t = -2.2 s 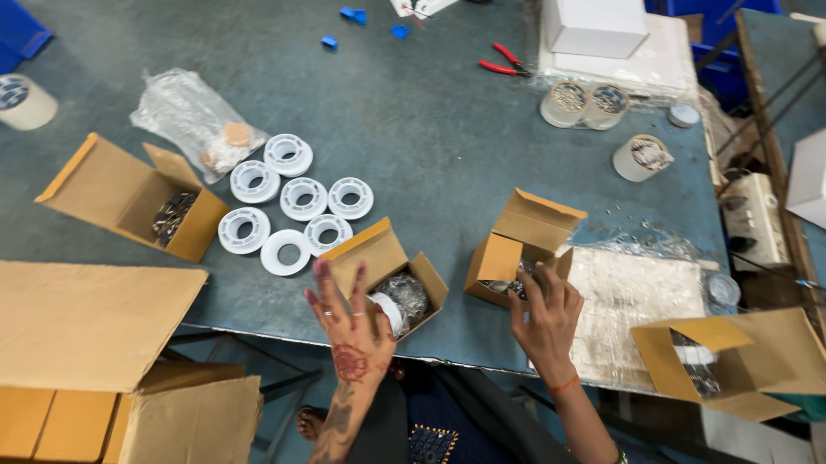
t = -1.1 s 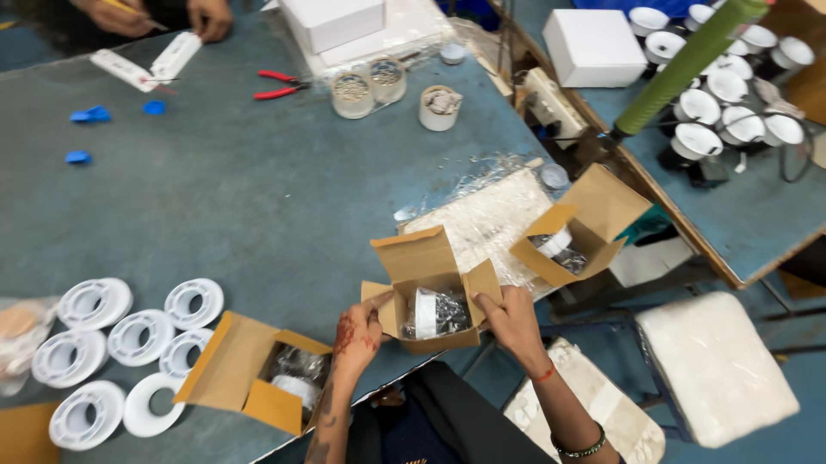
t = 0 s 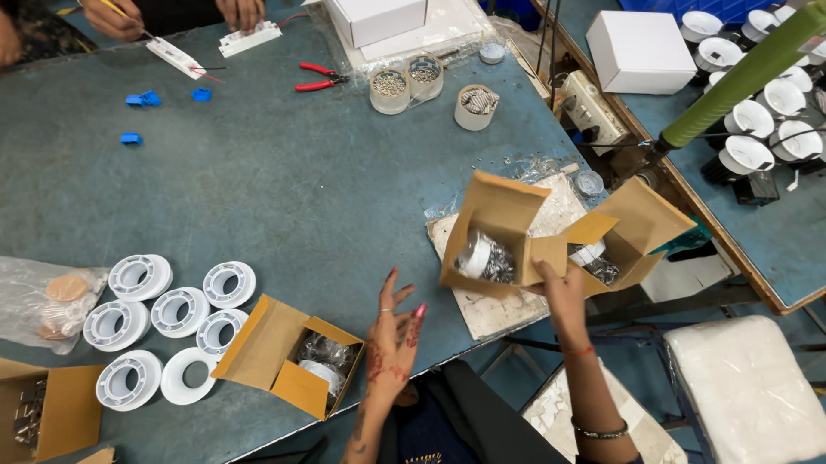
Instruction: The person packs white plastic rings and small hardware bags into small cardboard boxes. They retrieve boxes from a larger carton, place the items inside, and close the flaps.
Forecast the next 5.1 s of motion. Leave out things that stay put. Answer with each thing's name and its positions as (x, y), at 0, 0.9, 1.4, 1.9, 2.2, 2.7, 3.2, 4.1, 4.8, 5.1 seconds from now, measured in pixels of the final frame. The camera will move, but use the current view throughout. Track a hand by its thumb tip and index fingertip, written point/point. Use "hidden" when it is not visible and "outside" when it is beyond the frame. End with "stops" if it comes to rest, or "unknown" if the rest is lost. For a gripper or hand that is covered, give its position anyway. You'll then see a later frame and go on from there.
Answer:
small cardboard box with white ring: (314, 365) (310, 369) (314, 329) (328, 330) (328, 342) stops
clear plastic bag: (327, 352) (314, 355) (316, 333) (331, 276) (273, 397) (265, 412) (281, 406) (285, 399) outside outside
black finned round housing: hidden hidden hidden (329, 279) (276, 396) (257, 413) (269, 412) (279, 411) (341, 255) (366, 247)
left hand: (421, 308)/(389, 272) (302, 429)/(282, 429) (288, 372)/(297, 368) (343, 380)/(298, 367) (206, 457)/(192, 383) (185, 437)/(222, 400) (200, 425)/(240, 397) (212, 415)/(248, 407) outside outside
right hand: (539, 259)/(532, 258) (342, 354)/(329, 351) (353, 337)/(327, 333) (352, 233)/(364, 244) (316, 328)/(327, 327) (312, 344)/(313, 334) (291, 318)/(273, 320) (303, 369)/(294, 371) (352, 254)/(362, 242) (369, 234)/(388, 234)

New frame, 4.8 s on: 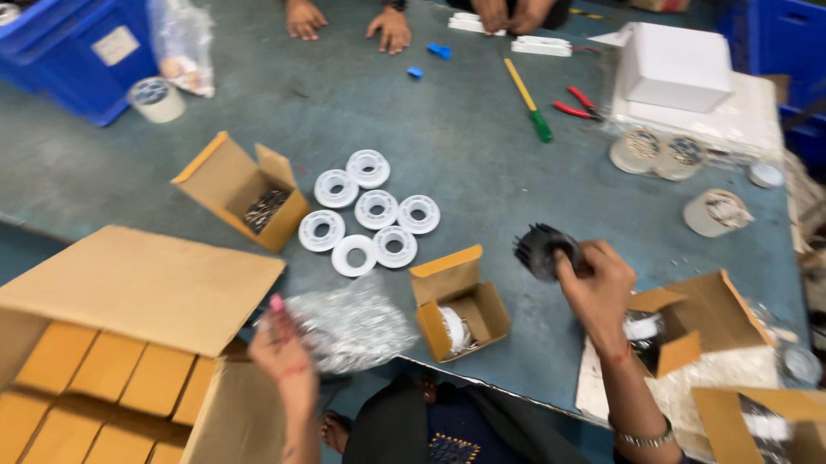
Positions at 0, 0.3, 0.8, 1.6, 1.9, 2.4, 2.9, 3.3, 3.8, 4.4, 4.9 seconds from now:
clear plastic bag: (348, 325) (332, 335) (312, 351) (325, 374) outside outside outside outside (444, 427) (469, 346) (490, 346)
small yellow-brown cardboard box: outside outside outside outside outside outside outside (130, 384) (563, 395) (519, 340) (538, 335)
left hand: (281, 304)/(299, 316) (290, 331)/(287, 330) (284, 349)/(280, 345) (294, 360)/(301, 344) outside outside outside outside (452, 427)/(478, 393) (478, 330)/(484, 313) (504, 343)/(494, 319)
right hand: (558, 257)/(569, 254) (546, 253)/(559, 264) (542, 279)/(539, 270) (377, 401)/(358, 377) (267, 424)/(252, 417) (119, 463)/(120, 434) outside/(51, 432) (127, 407)/(116, 311) (544, 415)/(607, 341) (497, 363)/(547, 301) (602, 378)/(590, 317)

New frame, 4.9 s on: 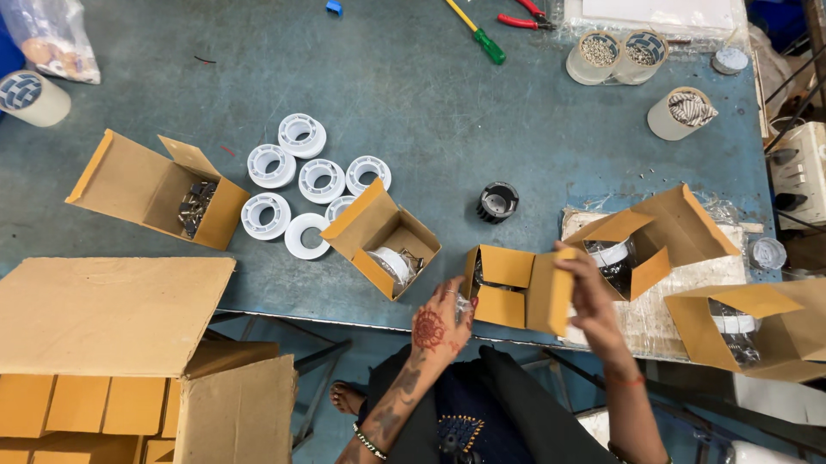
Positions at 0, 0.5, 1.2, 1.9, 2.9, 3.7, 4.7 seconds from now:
clear plastic bag: (461, 305) (472, 296) (472, 334) (449, 351) (417, 342) hidden hidden
small yellow-brown cardboard box: (506, 287) (512, 288) (492, 281) (490, 294) (498, 290) stops
clear plastic bag: hidden hidden (481, 271) (486, 267) (459, 296) (445, 305) (361, 314)
black finned round housing: hidden hidden (481, 271) (485, 267) (441, 297) (439, 305) (567, 233)
left hand: (474, 300)/(462, 276) (492, 315)/(483, 293) (477, 355)/(486, 348) (456, 352)/(470, 330) (421, 312)/(421, 273) (410, 302)/(416, 299) (323, 336)/(313, 348)
right hand: (571, 323)/(554, 262) (549, 316)/(548, 314) (510, 280)/(513, 238) (484, 292)/(497, 274) (522, 293)/(522, 288) (458, 333)/(472, 307) (603, 234)/(580, 218)

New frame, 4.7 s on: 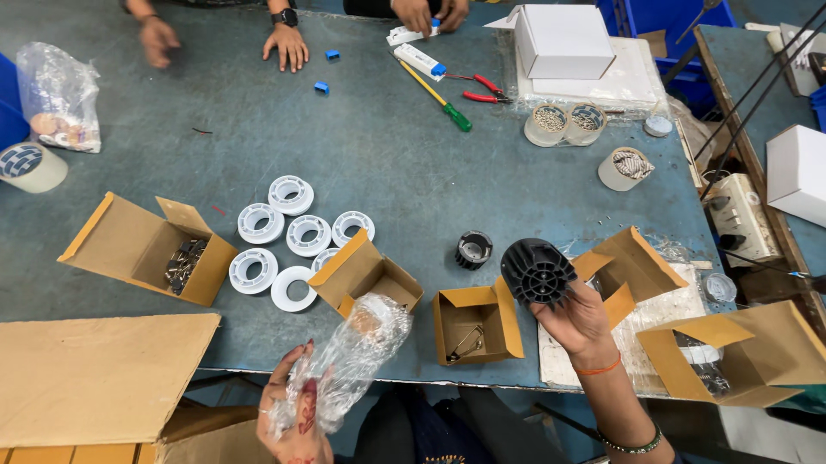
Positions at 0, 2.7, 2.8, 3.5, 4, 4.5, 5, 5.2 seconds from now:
clear plastic bag: hidden hidden hidden hidden hidden (378, 372) (384, 331) (364, 326)
small yellow-brown cardboard box: (475, 324) (462, 329) (456, 329) (422, 313) (440, 295) stops
clear plastic bag: (348, 358) hidden hidden (399, 442) (495, 391) (419, 395) (450, 350) (428, 341)
black finned round housing: (537, 272) (495, 212) stops
closed yellow-brown cardboard box: hidden hidden hidden (409, 415) (494, 353) (489, 354) (522, 328) (522, 328)
right hand: (568, 271)/(547, 258) (471, 356)/(486, 341) (465, 353)/(478, 345) (434, 363)/(452, 307) (502, 391)/(514, 311) (511, 385)/(486, 331) (476, 376)/(481, 329) (442, 351)/(430, 334)

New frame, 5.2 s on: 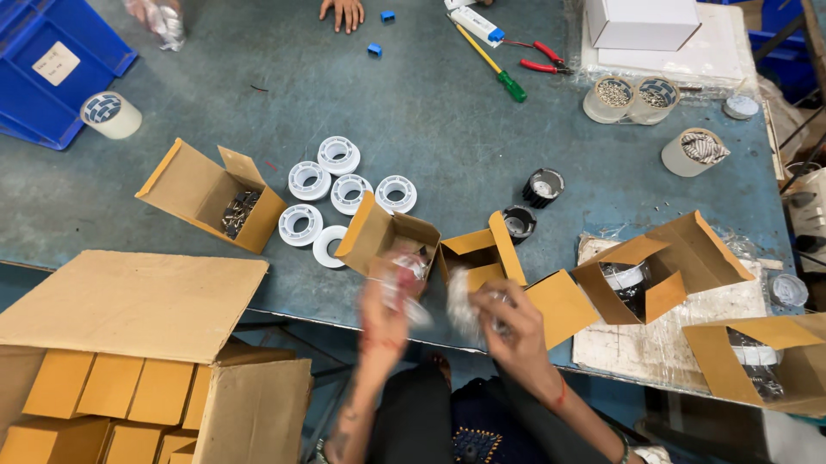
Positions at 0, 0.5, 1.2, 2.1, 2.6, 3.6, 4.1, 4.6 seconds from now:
clear plastic bag: (404, 282) (423, 233) (412, 243) stops
small yellow-brown cardboard box: (479, 258) (483, 259) (476, 268) (474, 288) (476, 301) (463, 313) (459, 299) (457, 294)
clear plastic bag: (465, 304) (463, 251) (469, 274) (464, 281) (461, 290) (454, 310) (454, 310) (468, 293)
left hand: (397, 274)/(395, 254) (413, 248)/(419, 206) (417, 246)/(416, 229) (451, 288)/(445, 258) (453, 308)/(448, 284) (433, 324)/(415, 296) (437, 329)/(430, 294) (493, 316)/(493, 315)
right hand: (478, 316)/(467, 297) (457, 283)/(458, 254) (479, 314)/(459, 295) (503, 327)/(480, 305) (471, 316)/(473, 302) (509, 331)/(485, 311) (500, 307)/(492, 270) (503, 304)/(483, 269)

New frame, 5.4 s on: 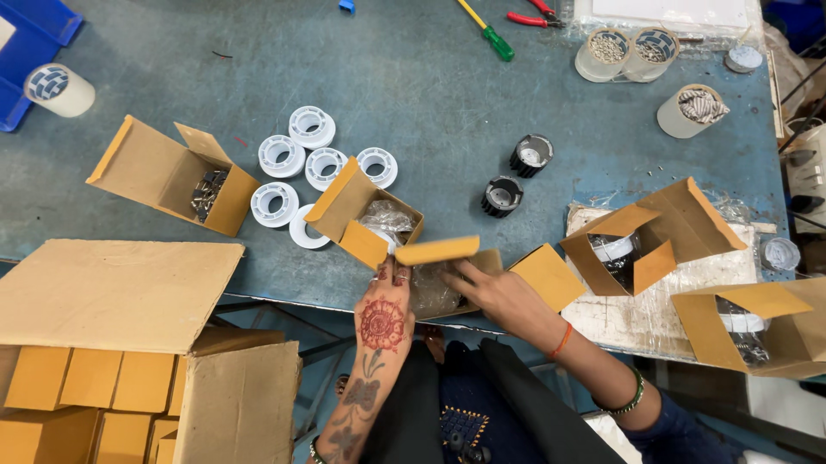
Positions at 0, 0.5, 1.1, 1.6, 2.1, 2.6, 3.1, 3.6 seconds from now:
small yellow-brown cardboard box: (445, 277) (442, 292) (435, 300) (440, 299) (445, 284) (481, 264) (445, 134) (439, 147)
clear plastic bag: (434, 290) (430, 304) (253, 353) (404, 324) (404, 320) (396, 332) (389, 338) (402, 315)
left hand: (400, 306)/(402, 261) (404, 312)/(386, 288) (283, 334)/(289, 321) (443, 335)/(387, 280) (422, 328)/(404, 294) (435, 319)/(401, 278) (412, 330)/(405, 311) (425, 316)/(418, 314)
right hand: (480, 296)/(449, 275) (478, 299)/(465, 283) (489, 274)/(480, 261) (452, 310)/(442, 244) (464, 270)/(468, 219) (518, 232)/(505, 224) (477, 106)/(480, 96) (522, 181)/(532, 164)

